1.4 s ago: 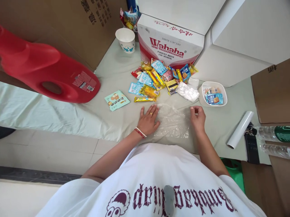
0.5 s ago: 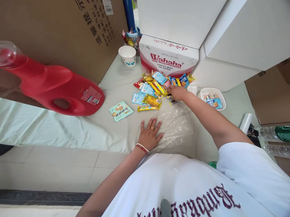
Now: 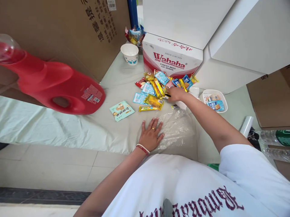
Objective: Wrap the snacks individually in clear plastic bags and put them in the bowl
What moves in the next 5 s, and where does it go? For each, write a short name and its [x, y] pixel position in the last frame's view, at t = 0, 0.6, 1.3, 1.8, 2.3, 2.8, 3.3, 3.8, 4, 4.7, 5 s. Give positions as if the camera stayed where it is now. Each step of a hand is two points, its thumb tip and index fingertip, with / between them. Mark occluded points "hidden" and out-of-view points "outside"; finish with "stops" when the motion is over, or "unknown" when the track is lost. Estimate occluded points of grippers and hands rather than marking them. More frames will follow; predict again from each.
clear plastic wrap sheet: [177, 128] [177, 128] [177, 128] [177, 128] [177, 128] [177, 128] [175, 135] [176, 128] [173, 125] [174, 125] [167, 123]
yellow snack packet with black stripe: [169, 96] [160, 95] [164, 98] [181, 124] [170, 125] [170, 125] [171, 126] [171, 126] [171, 126] [174, 126] [168, 124]
left hand: [164, 134]/[163, 123] [163, 134]/[163, 123] [164, 134]/[161, 121] [164, 135]/[159, 121] [164, 135]/[159, 121] [158, 132]/[155, 121] [154, 143]/[159, 135] [153, 127]/[152, 130] [151, 120]/[150, 119] [169, 128]/[173, 125] [168, 128]/[170, 128]
right hand: [169, 100]/[168, 93] [161, 98]/[159, 89] [168, 101]/[167, 94] [185, 129]/[179, 120] [174, 131]/[170, 121] [172, 131]/[170, 123] [185, 149]/[183, 146] [190, 128]/[188, 130] [188, 119]/[187, 121] [171, 113]/[170, 113] [172, 127]/[169, 126]

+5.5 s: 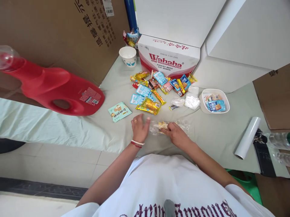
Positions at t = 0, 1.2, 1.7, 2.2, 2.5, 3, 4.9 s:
clear plastic wrap sheet: [164, 128] [175, 130] [166, 125] [170, 122] [168, 124] [168, 122] [209, 96]
yellow snack packet with black stripe: [163, 127] [167, 124] [163, 123] [166, 121] [163, 122] [167, 122] [209, 96]
left hand: [149, 121]/[147, 118] [170, 130]/[171, 131] [165, 125]/[161, 120] [166, 128]/[164, 127] [165, 125]/[162, 124] [168, 128]/[170, 125] [142, 141]/[144, 139]
right hand: [167, 132]/[160, 130] [181, 128]/[179, 127] [168, 125]/[168, 124] [177, 124]/[176, 123] [174, 127]/[173, 124] [172, 128]/[168, 123] unknown

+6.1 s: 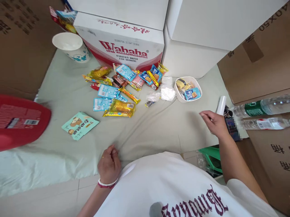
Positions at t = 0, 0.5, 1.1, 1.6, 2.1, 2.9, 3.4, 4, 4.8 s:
clear plastic wrap sheet: [154, 96] [152, 95] [156, 129] [153, 127] [155, 126] [152, 131] [159, 127] [153, 126] [154, 128]
left hand: [114, 151]/[115, 145] [114, 153]/[117, 151] [155, 130]/[153, 132] [149, 129]/[147, 130] [148, 129]/[147, 129] [150, 131]/[149, 130] [139, 132]/[141, 130] [142, 132]/[144, 131] [145, 134]/[149, 132]
right hand: [204, 114]/[201, 114] [157, 99]/[155, 99] [157, 133]/[157, 134] [159, 130]/[159, 130] [167, 131]/[166, 129] [154, 131]/[153, 130] [175, 124]/[177, 121] [148, 133]/[146, 129] [152, 122]/[154, 127]

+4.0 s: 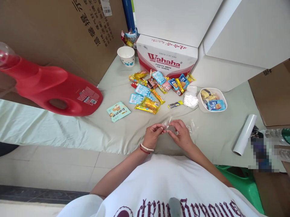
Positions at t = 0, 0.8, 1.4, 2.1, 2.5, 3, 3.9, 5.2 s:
clear plastic wrap sheet: [174, 125] [175, 127] [177, 128] [175, 125] [171, 132] [167, 122] [166, 129] [170, 127]
left hand: [164, 127]/[166, 127] [166, 131]/[169, 130] [169, 125]/[167, 124] [163, 123]/[163, 119] [170, 123]/[167, 129] [158, 120]/[164, 121] [148, 127]/[145, 116] [160, 133]/[159, 121]
right hand: [169, 130]/[168, 126] [176, 120]/[175, 127] [171, 129]/[169, 130] [177, 131]/[173, 129] [181, 131]/[175, 132] [172, 126]/[172, 126] [184, 128]/[184, 129] [174, 139]/[169, 132]

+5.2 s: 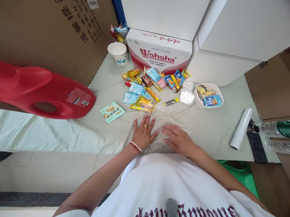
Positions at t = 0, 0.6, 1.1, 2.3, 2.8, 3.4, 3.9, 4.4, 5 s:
red-brown snack packet with black stripe: [147, 80] [147, 80] [147, 80] [147, 80] [141, 80] [148, 84] [180, 122] [176, 116] [164, 126]
light blue snack packet: [153, 75] [153, 75] [153, 75] [159, 77] [161, 79] stops
left hand: [157, 132]/[155, 119] [153, 133]/[153, 120] [153, 133]/[152, 120] [153, 132]/[152, 120] [153, 132]/[152, 120] [153, 132]/[152, 119] [152, 134]/[150, 121] [152, 141]/[148, 125] [152, 141]/[147, 125]
right hand: [170, 137]/[165, 130] [176, 101]/[173, 98] [171, 90]/[176, 87] [148, 75]/[154, 75] [142, 80]/[143, 76] [152, 91]/[149, 82] [182, 126]/[180, 117] [177, 123]/[175, 114] [166, 131]/[165, 123]

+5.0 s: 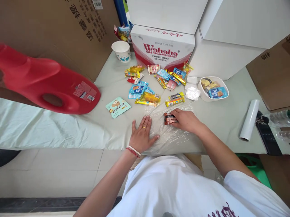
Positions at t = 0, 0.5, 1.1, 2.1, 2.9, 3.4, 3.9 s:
clear plastic wrap sheet: [170, 128] [170, 128] [174, 124] [173, 124] [170, 117] [166, 116] [166, 116]
left hand: [158, 135]/[153, 118] [157, 133]/[152, 118] [151, 129]/[156, 125] [148, 132]/[158, 127] [151, 121]/[152, 124] [152, 117]/[142, 106] [152, 116]/[152, 117]
right hand: [173, 124]/[171, 115] [175, 124]/[168, 117] [197, 140]/[191, 137] [180, 129]/[176, 122] [187, 113]/[184, 112] [167, 106]/[162, 101] [163, 108]/[164, 108]

